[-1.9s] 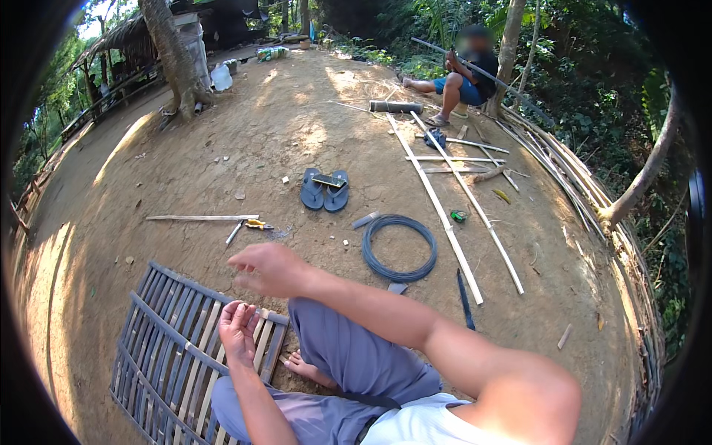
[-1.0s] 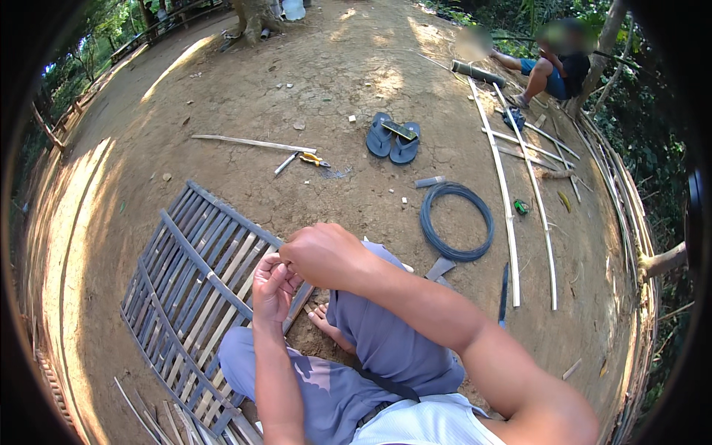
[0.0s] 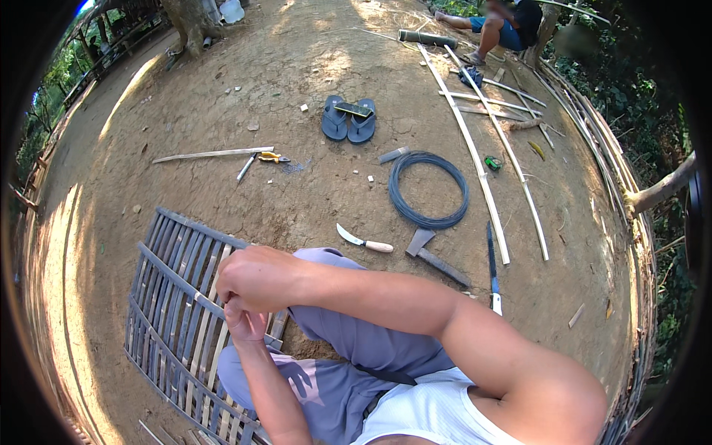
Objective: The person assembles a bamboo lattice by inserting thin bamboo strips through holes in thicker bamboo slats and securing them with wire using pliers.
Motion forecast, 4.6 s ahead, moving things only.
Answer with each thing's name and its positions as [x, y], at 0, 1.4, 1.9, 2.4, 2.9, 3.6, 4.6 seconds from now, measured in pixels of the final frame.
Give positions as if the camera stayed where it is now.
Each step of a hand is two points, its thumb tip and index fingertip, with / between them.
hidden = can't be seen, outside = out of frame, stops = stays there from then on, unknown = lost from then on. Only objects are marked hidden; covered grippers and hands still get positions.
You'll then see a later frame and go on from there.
bamboo lattice panel: [191, 317] [191, 317] [191, 317] [191, 317] [191, 317] [191, 317] [174, 345]
short piece of thin wire: [226, 298] [263, 211] [298, 164] hidden hidden hidden hidden
left hand: [232, 301]/[231, 274] [343, 390]/[335, 382] [323, 391]/[319, 387] [317, 410]/[316, 407] [314, 415]/[315, 413] [299, 417]/[299, 414] outside
right hand: [239, 308]/[233, 300] [262, 209]/[262, 206] [293, 163]/[294, 162] [392, 277]/[392, 275] [380, 255]/[380, 255] [342, 264]/[339, 257] [295, 287]/[304, 292]

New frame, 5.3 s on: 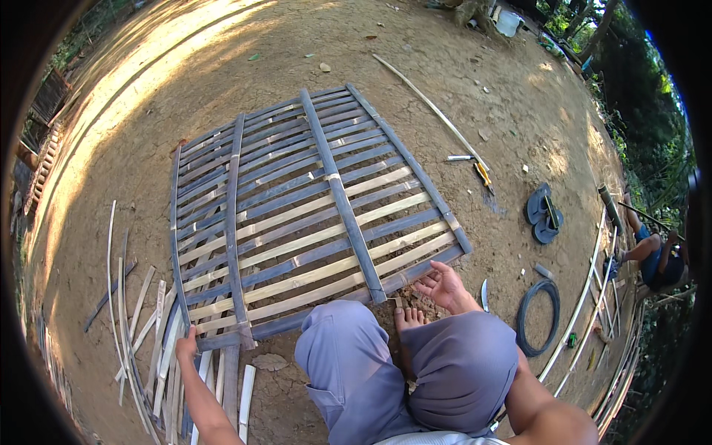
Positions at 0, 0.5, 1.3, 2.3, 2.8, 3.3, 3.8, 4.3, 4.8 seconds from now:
bamboo lattice panel: [295, 206] [320, 183] [366, 174] stops
short piece of thin wire: hidden hidden hidden hidden [552, 333] [530, 366] [542, 346] [532, 354] [540, 357]
left hand: [192, 326]/[188, 344] [218, 329]/[225, 340] [291, 345]/[289, 344] [596, 415]/[618, 393] outside/[561, 442] [533, 312]/[537, 309] [529, 315]/[533, 310] [532, 318]/[539, 314] [525, 315]/[534, 317]
right hand: [431, 261]/[424, 263] [457, 187]/[453, 190] [514, 329]/[513, 325] [516, 324]/[517, 314] [550, 336]/[555, 326] [541, 380]/[546, 377] [570, 347]/[566, 337] [543, 358]/[536, 354] [573, 364]/[569, 357]

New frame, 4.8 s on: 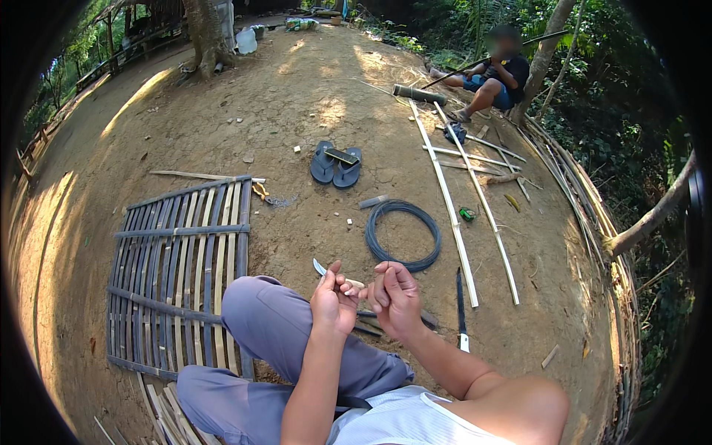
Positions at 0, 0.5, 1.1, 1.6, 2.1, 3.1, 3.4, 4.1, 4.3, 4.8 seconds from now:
short piece of thin wire: [363, 290] [359, 290] [354, 316] [351, 316] [346, 327] [321, 275] [321, 277] [342, 274] stops
rusty pincer pliers with dark handles: [367, 323] [367, 323] [367, 323] [367, 323] [367, 323] [367, 323] [348, 320] [364, 303] [363, 298] [363, 297]
left hand: [326, 270]/[338, 263] [333, 268]/[352, 260] [316, 267]/[330, 269] [320, 268]/[335, 271] [306, 270]/[320, 271] [310, 273]/[322, 276] [311, 274]/[323, 276] [334, 273]/[338, 278] [339, 273]/[341, 277] [340, 274]/[342, 280]
right hand: [391, 270]/[376, 270] [365, 286]/[360, 293] [373, 300]/[359, 319] [362, 315]/[355, 326] [359, 329]/[350, 342] [353, 333]/[352, 326] [362, 332]/[352, 312] [366, 319]/[366, 327] stops

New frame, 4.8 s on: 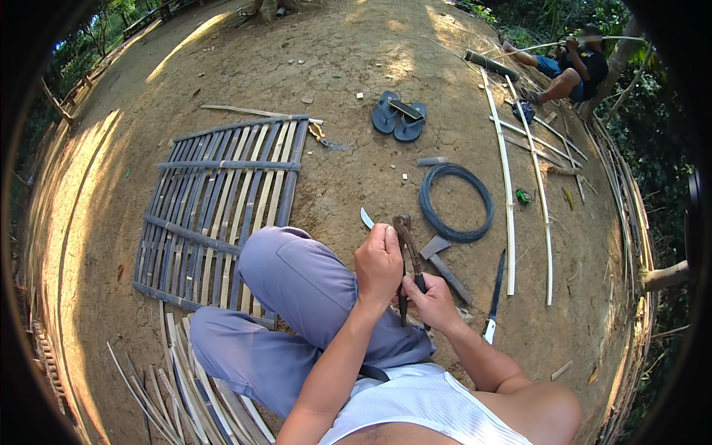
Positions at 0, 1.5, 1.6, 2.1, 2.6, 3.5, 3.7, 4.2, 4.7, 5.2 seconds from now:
short piece of thin wire: [395, 227] hidden hidden hidden hidden [211, 297] [221, 270] [229, 270] [218, 276] [231, 278]
left hand: [391, 228]/[391, 235] [401, 235]/[398, 240] [402, 235]/[399, 241] [400, 219]/[408, 224] [322, 177]/[333, 172] [135, 307]/[134, 287] [195, 282]/[197, 264] [225, 282]/[225, 286] [210, 291]/[202, 286] [222, 280]/[219, 275]
right hand: [404, 279]/[400, 290] [393, 290]/[399, 291] [394, 291]/[400, 291] [408, 259]/[405, 263] [326, 211]/[315, 197] [223, 291]/[212, 288] [231, 272]/[223, 268] [240, 267]/[233, 260] [239, 261]/[234, 256] [236, 276]/[231, 270]

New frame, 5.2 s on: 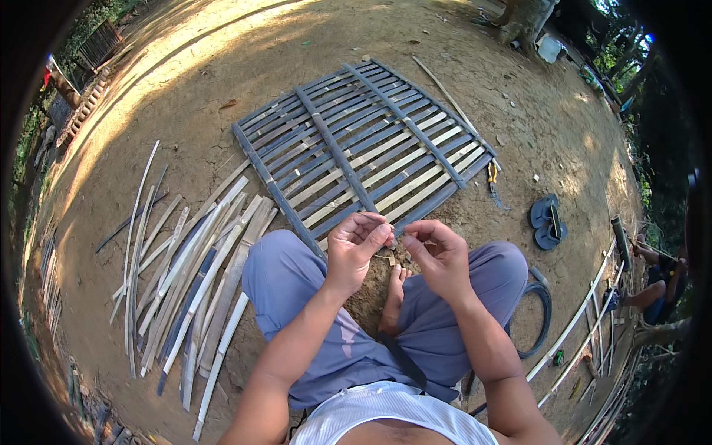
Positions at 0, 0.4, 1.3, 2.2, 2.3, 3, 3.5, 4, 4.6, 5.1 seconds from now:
short piece of thin wire: [397, 236] [397, 234] [393, 239] [387, 224] [388, 226] [386, 242] [398, 243] [391, 250] [390, 239] [392, 243]
left hand: [385, 229]/[383, 220] [382, 226]/[376, 221] [384, 227]/[374, 210] [380, 222]/[376, 202] [372, 223]/[375, 208] [353, 240]/[349, 241] [352, 248]/[346, 251] [338, 253]/[333, 254] [327, 243]/[327, 241] [324, 243]/[331, 236]
right hand: [406, 240]/[407, 232] [404, 240]/[409, 236] [403, 247]/[401, 239] [405, 243]/[398, 237] [408, 244]/[399, 239] [407, 253]/[407, 256] [432, 247]/[428, 245] [441, 259]/[437, 250] [438, 250]/[434, 249] [444, 249]/[442, 246]

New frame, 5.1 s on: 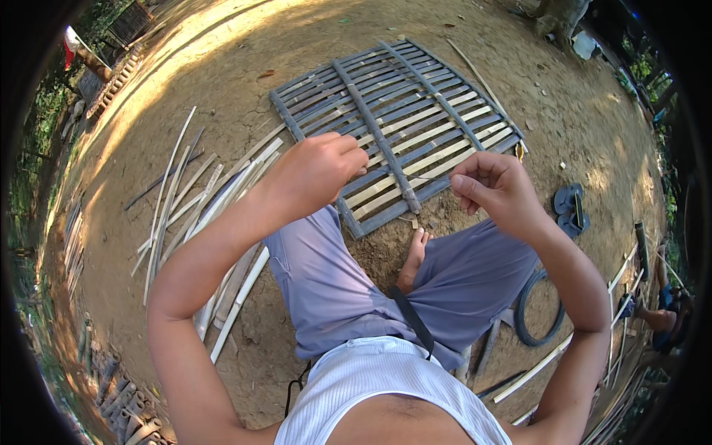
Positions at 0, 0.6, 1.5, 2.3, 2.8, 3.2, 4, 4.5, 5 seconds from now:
short piece of thin wire: [409, 175] [411, 165] [418, 178] [382, 138] [366, 153] [369, 196] [364, 210] [360, 216] [356, 221]
left hand: [349, 171]/[355, 165] [344, 165]/[355, 154] [343, 181]/[347, 175] [311, 130]/[310, 127] [327, 171]/[320, 178] [348, 206]/[348, 216] [348, 223]/[348, 214] [349, 230]/[347, 224] [338, 228]/[343, 227]
right hand: [458, 187]/[456, 183] [465, 179]/[459, 180] [481, 177]/[480, 184] [454, 149]/[448, 152] [429, 140]/[408, 128] [408, 178]/[392, 174] [382, 202]/[380, 203] [369, 210]/[372, 210] [370, 216]/[369, 215]

